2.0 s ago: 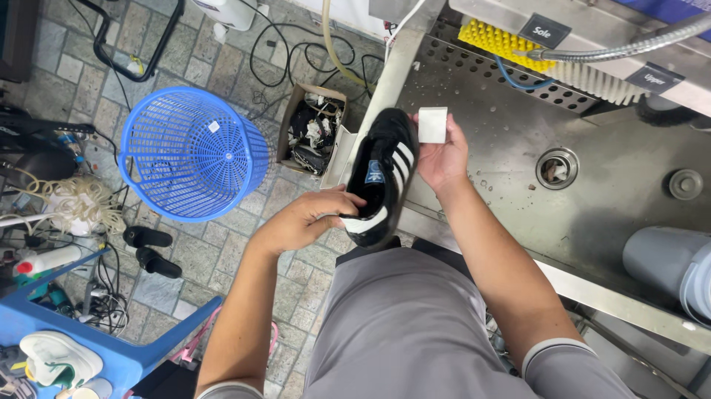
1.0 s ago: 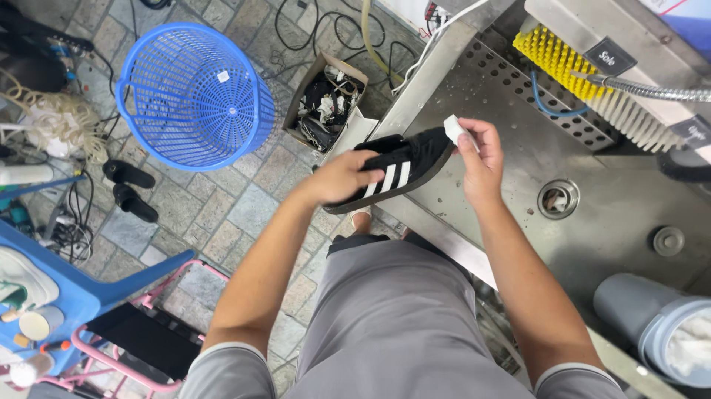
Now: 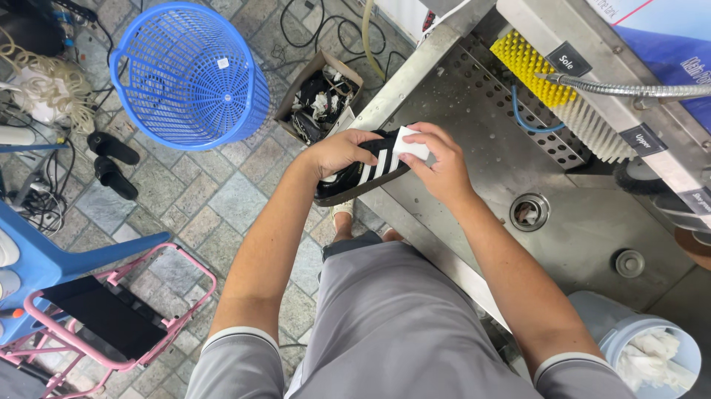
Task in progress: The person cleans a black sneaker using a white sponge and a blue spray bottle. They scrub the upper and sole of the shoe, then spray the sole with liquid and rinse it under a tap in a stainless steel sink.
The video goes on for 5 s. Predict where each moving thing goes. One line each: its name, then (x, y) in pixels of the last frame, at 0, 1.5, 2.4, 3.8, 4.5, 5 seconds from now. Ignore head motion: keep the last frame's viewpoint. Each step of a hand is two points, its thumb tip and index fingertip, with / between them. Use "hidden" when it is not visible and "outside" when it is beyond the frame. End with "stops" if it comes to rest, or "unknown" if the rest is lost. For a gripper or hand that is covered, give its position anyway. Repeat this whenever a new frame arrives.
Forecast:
white sponge: (411, 143) (416, 141) (411, 151) (408, 145) (397, 150) (406, 148)
left hand: (377, 164)/(393, 150) (378, 163)/(394, 145) (382, 139)/(390, 141) (381, 137)/(390, 143) (380, 132)/(392, 138) (367, 224)/(356, 177)
right hand: (403, 157)/(408, 141) (411, 149)/(413, 136) (407, 159)/(408, 145) (400, 164)/(396, 153) (389, 163)/(391, 148) (398, 156)/(403, 142)

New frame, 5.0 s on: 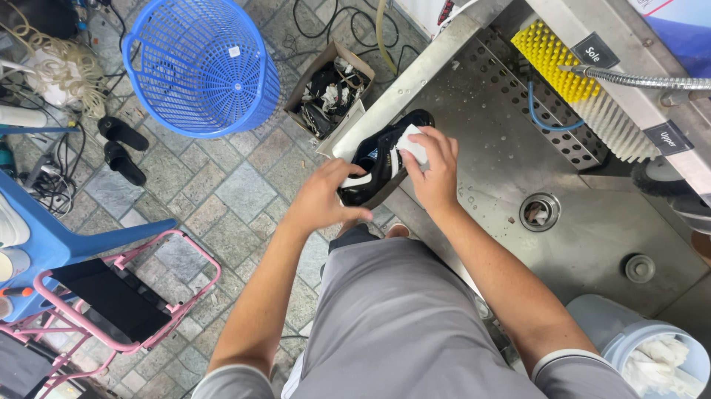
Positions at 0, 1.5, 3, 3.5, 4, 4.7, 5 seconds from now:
black sneaker with white stripes: (383, 161) (369, 180) (384, 178) (379, 174) (421, 166) (398, 155) (380, 164)
white sponge: (412, 144) (376, 172) (399, 170) (401, 163) (443, 140) (445, 152) (429, 129)
left hand: (371, 218)/(362, 171) (370, 206)/(370, 145) (379, 207)/(385, 145) (371, 200)/(379, 139) (422, 194)/(438, 99) (440, 132)/(438, 97) (411, 134)/(408, 112)
right hand: (404, 152)/(410, 138) (387, 181)/(384, 171) (405, 179)/(402, 169) (400, 177)/(403, 168) (447, 159)/(450, 145) (456, 148)/(450, 143) (439, 136)/(439, 128)

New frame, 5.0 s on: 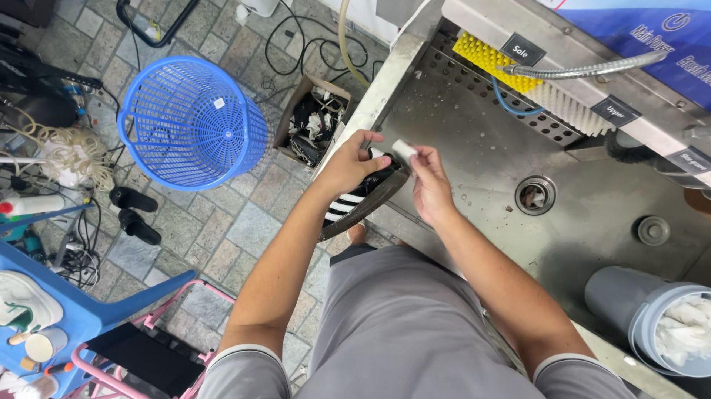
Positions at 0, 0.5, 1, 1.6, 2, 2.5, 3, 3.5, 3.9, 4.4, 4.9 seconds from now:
white sponge: (404, 152) (391, 141) (370, 178) (372, 183) (371, 185) (393, 157) (392, 153) (371, 177) (401, 171) (401, 152) (395, 133)
left hand: (386, 163)/(379, 142) (377, 151)/(372, 139) (368, 142)/(356, 136) (379, 204)/(371, 186) (376, 206)/(371, 182) (378, 213)/(373, 185) (373, 209)/(372, 180) (372, 207)/(373, 180) (366, 211)/(366, 170) (364, 210)/(368, 177) (368, 237)/(338, 200)
right hand: (415, 157)/(414, 149) (392, 158)/(400, 146) (372, 199)/(375, 186) (373, 199)/(376, 187) (374, 200)/(379, 188) (391, 175)/(395, 167) (387, 172)/(392, 162) (373, 193)/(378, 179) (404, 183)/(405, 171) (403, 162)/(396, 147) (397, 132)/(393, 129)

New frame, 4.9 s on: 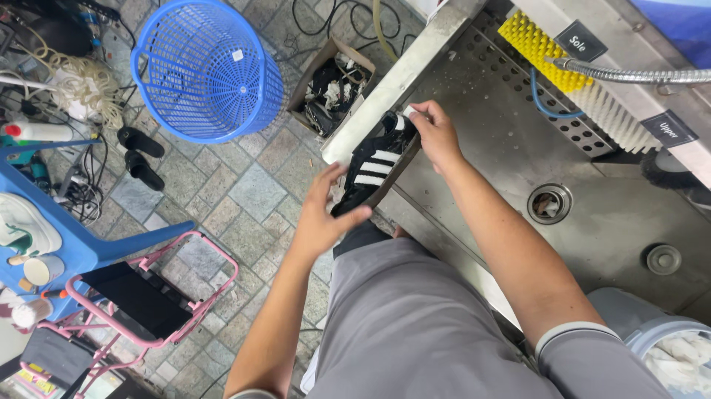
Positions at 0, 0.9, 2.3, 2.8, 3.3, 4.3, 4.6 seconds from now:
black sneaker with white stripes: (375, 166) (390, 137) (381, 166) (368, 161) (364, 169) (380, 159) (376, 168)
white sponge: (410, 112) (416, 161) (407, 138) (395, 115) (405, 123) (361, 168) (383, 157)
left hand: (365, 211)/(341, 169) (360, 191)/(382, 165) (372, 160)/(370, 143) (380, 156)/(384, 148) (370, 167)/(373, 148) (325, 147)/(372, 136) (342, 152)/(379, 134)
right hand: (412, 111)/(409, 108) (413, 183)/(416, 166) (402, 159)/(395, 139) (385, 125)/(386, 119) (404, 141)/(398, 108) (365, 184)/(366, 165) (378, 172)/(385, 155)

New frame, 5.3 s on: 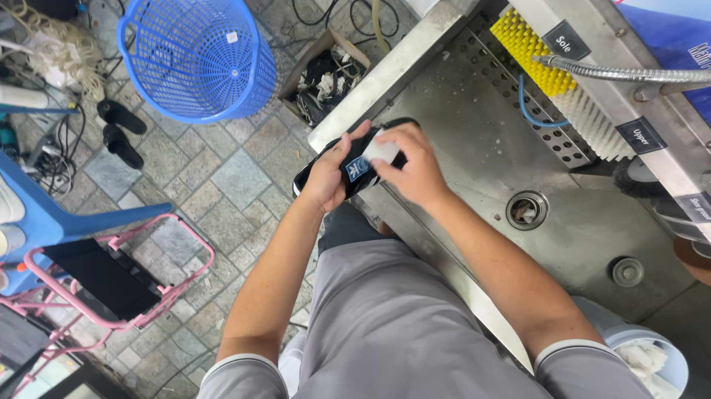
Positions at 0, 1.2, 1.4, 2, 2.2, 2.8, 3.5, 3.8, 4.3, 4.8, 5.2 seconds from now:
black sneaker with white stripes: (358, 163) (372, 149) (376, 159) (373, 150) (364, 153) (360, 147) (352, 144) (350, 146) (354, 141) (365, 125) (364, 130)
white sponge: (381, 150) (372, 153) (378, 159) (365, 164) (393, 140) (406, 149) (388, 116) (379, 108) (418, 103) (398, 127) (383, 141)
left hand: (345, 133)/(369, 124) (349, 129)/(379, 141) (360, 140)/(387, 148) (358, 133)/(380, 142) (358, 137)/(369, 138) (363, 137)/(376, 134) (373, 157)/(374, 134) (370, 157)/(372, 144) (365, 163)/(364, 127) (362, 138)/(373, 123) (359, 151)/(365, 131)
right hand: (378, 161)/(382, 140) (361, 166)/(361, 148) (369, 164)/(373, 144) (362, 171)/(368, 153) (383, 147)/(395, 130) (405, 163)/(398, 138) (388, 136)/(378, 112) (399, 120)/(375, 107) (411, 127)/(407, 103) (385, 146)/(398, 125) (377, 158)/(375, 135)

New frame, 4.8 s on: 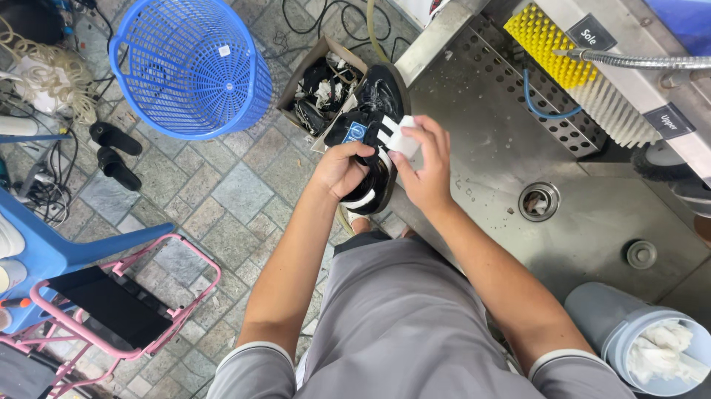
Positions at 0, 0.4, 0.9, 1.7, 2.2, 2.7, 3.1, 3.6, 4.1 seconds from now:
black sneaker with white stripes: (370, 139) (369, 143) (359, 130) (528, 152) (614, 206) (689, 382) (645, 388) outside outside
white sponge: (404, 137) (391, 154) (371, 195) (544, 193) (592, 241) (650, 394) outside outside (611, 389)
left hand: (369, 151)/(378, 136) (368, 165)/(371, 144) (363, 158)/(365, 170) (502, 128)/(524, 132) (588, 179)/(607, 184) (669, 337)/(663, 350) (617, 361)/(612, 358) (619, 364)/(624, 385) (671, 351)/outside
right hand: (393, 158)/(404, 136) (387, 170)/(383, 149) (371, 211)/(361, 195) (511, 196)/(549, 202) (571, 233)/(607, 241) outside/(665, 398) outside outside (619, 377)/(621, 378)

